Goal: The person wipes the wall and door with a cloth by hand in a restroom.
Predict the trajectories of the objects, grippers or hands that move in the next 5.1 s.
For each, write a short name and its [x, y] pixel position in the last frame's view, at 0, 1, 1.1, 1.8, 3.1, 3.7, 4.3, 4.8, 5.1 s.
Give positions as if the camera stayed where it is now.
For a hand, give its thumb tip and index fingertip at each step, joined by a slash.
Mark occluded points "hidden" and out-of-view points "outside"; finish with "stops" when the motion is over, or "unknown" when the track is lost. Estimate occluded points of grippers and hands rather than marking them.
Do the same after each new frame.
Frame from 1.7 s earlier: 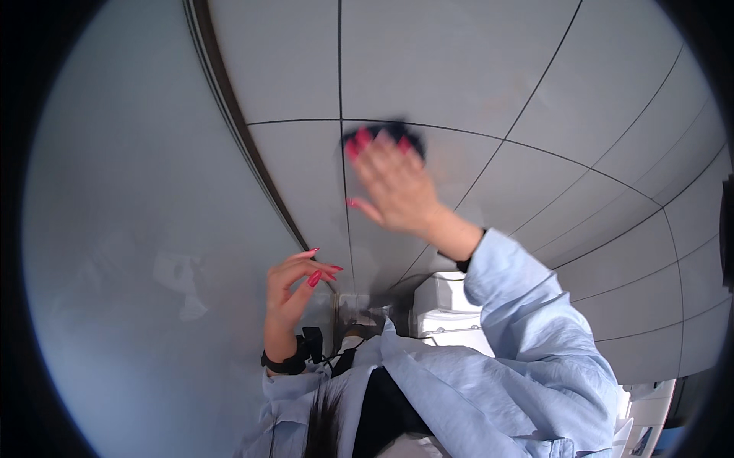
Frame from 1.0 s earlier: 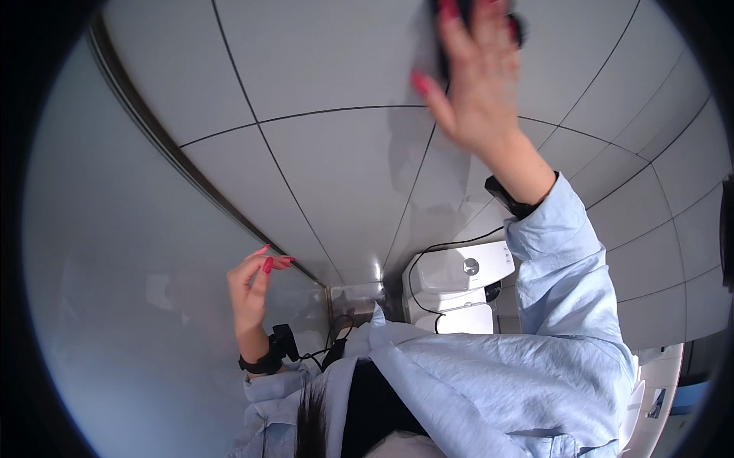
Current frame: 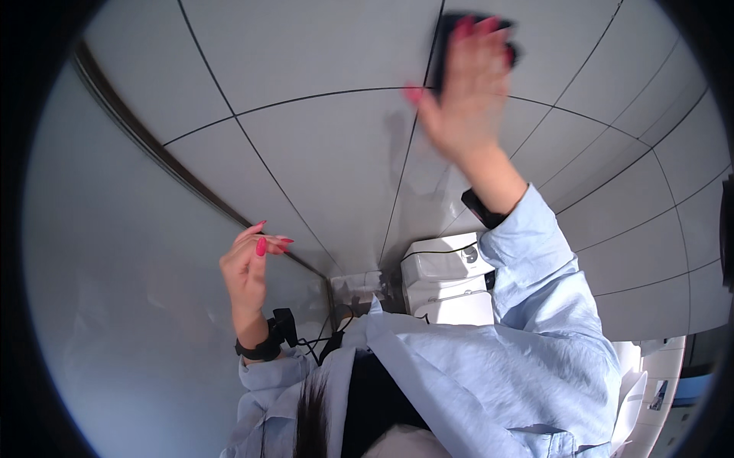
dark folded cloth: [473, 48] [325, 222] [337, 221] [423, 26] hidden hidden hidden hidden hidden
left hand: [263, 241]/[277, 251] [254, 248]/[268, 256] [255, 248]/[269, 257] [251, 195]/[248, 190] [196, 233]/[202, 229] [191, 214]/[193, 216] [189, 232]/[192, 224] [198, 194]/[205, 191] [205, 181]/[204, 176]
right hand: [404, 86]/[455, 27] [329, 240]/[309, 231] [347, 240]/[327, 229] [357, 87]/[403, 16] unknown

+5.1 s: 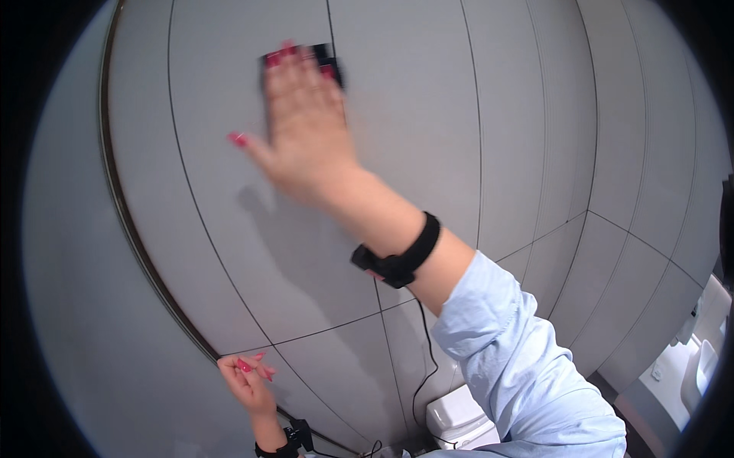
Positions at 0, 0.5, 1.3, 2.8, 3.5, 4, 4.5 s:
dark folded cloth: [300, 82] [434, 88] [373, 96] [363, 150] [509, 173] [329, 256] [531, 203]
left hand: [243, 363]/[241, 361] [271, 364]/[269, 366] [302, 330]/[293, 327] [320, 321]/[326, 322] [278, 352]/[282, 350] [302, 342]/[298, 333] [325, 335]/[271, 312]
right hand: [240, 142]/[277, 65] [399, 130]/[421, 67] [308, 148]/[351, 79] [313, 184]/[348, 121] [482, 170]/[521, 159] [304, 312]/[296, 260] [511, 212]/[538, 190]

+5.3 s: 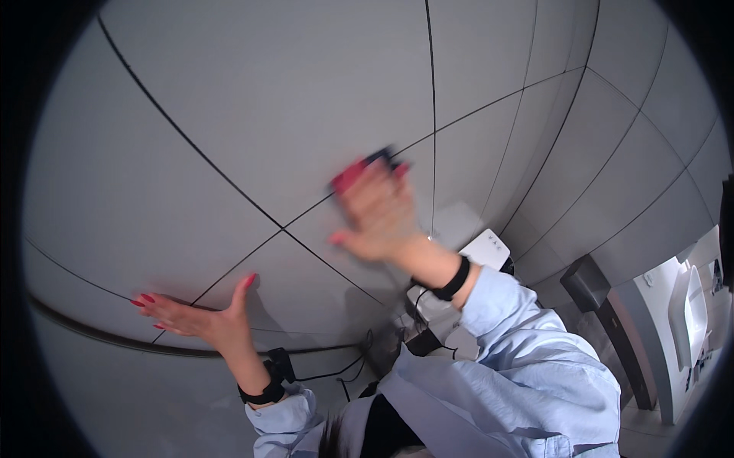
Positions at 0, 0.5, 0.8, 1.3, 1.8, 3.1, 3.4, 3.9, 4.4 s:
dark folded cloth: [367, 180] [490, 150] [332, 226] [468, 191] [419, 226] [400, 103] [337, 212] [546, 41] [282, 78]
right hand: [336, 227]/[356, 169] [476, 149]/[508, 141] [290, 277]/[307, 230] [433, 206]/[462, 175] [397, 241]/[440, 210] [330, 161]/[383, 74] [331, 264]/[303, 236] [525, 44]/[558, 27] [263, 190]/[241, 91]

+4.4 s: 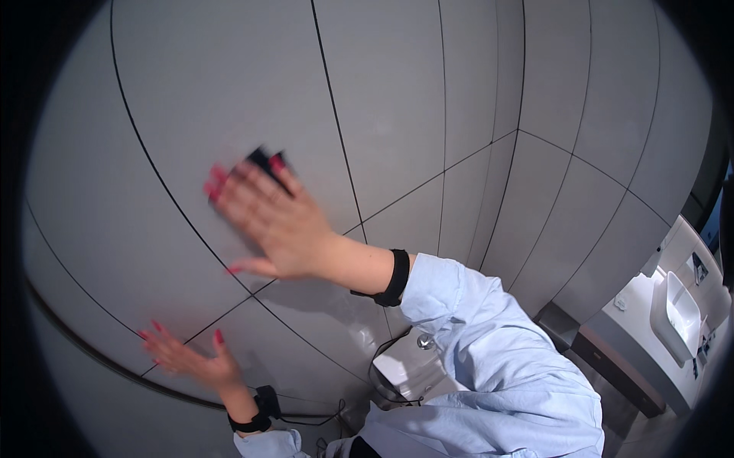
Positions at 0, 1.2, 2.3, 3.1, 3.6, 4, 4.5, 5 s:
dark folded cloth: [255, 183] [423, 52] [471, 38] outside outside outside outside outside
left hand: [226, 326]/[161, 319] [238, 308]/[241, 303] [251, 293]/[246, 263] [293, 278]/[283, 244] [291, 292]/[272, 259] [232, 317]/[191, 279] [409, 85]/[416, 21] [516, 111]/[515, 73]
right hand: [241, 263]/[228, 191] [391, 61]/[440, 40] [449, 27]/[481, 25] [234, 44]/outside outside outside [336, 14]/outside [450, 12]/outside

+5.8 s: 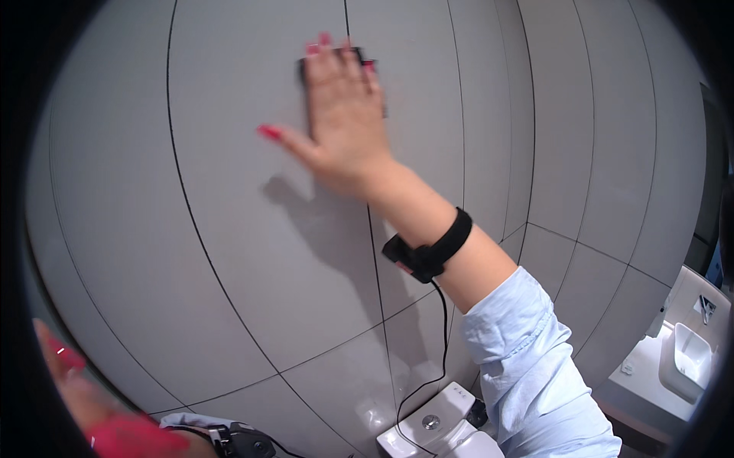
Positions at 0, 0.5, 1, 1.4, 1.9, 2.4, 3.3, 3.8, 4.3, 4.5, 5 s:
dark folded cloth: [336, 82] [398, 105] [468, 165] [331, 281] [481, 230] [394, 313] [482, 298] [368, 398] [473, 332] [426, 363] [404, 401]
left hand: [188, 382]/[181, 346] [297, 356]/[302, 355] [271, 412]/[267, 412] [274, 403]/[273, 400] [301, 385]/[262, 375] [309, 378]/[255, 369] [299, 378]/[256, 365] [294, 379]/[251, 366] unknown
right hand: [293, 134]/[335, 57] [379, 139]/[398, 83] [440, 170]/[476, 151] [307, 340]/[301, 286] [468, 239]/[487, 215] [359, 346]/[384, 312] [470, 299]/[488, 291] [355, 419]/[349, 402] [457, 336]/[477, 324] [409, 376]/[432, 355] [394, 418]/[390, 407]

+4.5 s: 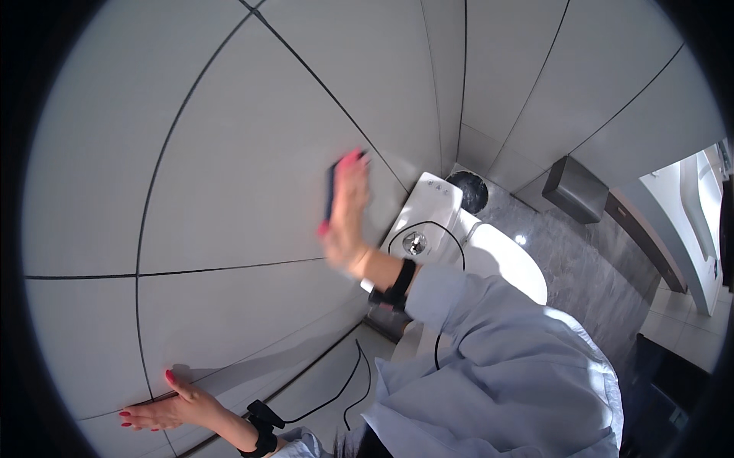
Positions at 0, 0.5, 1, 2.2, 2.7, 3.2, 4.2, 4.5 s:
dark folded cloth: [337, 185] [351, 234] [419, 113] [402, 172] [343, 159] [147, 139] [268, 163] [421, 18]
right hand: [316, 226]/[344, 163] [350, 265]/[334, 256] [407, 118]/[430, 108] [417, 160]/[419, 159] [403, 163]/[381, 168] [175, 247]/[127, 179] [267, 235]/[232, 200] [402, 35]/outside

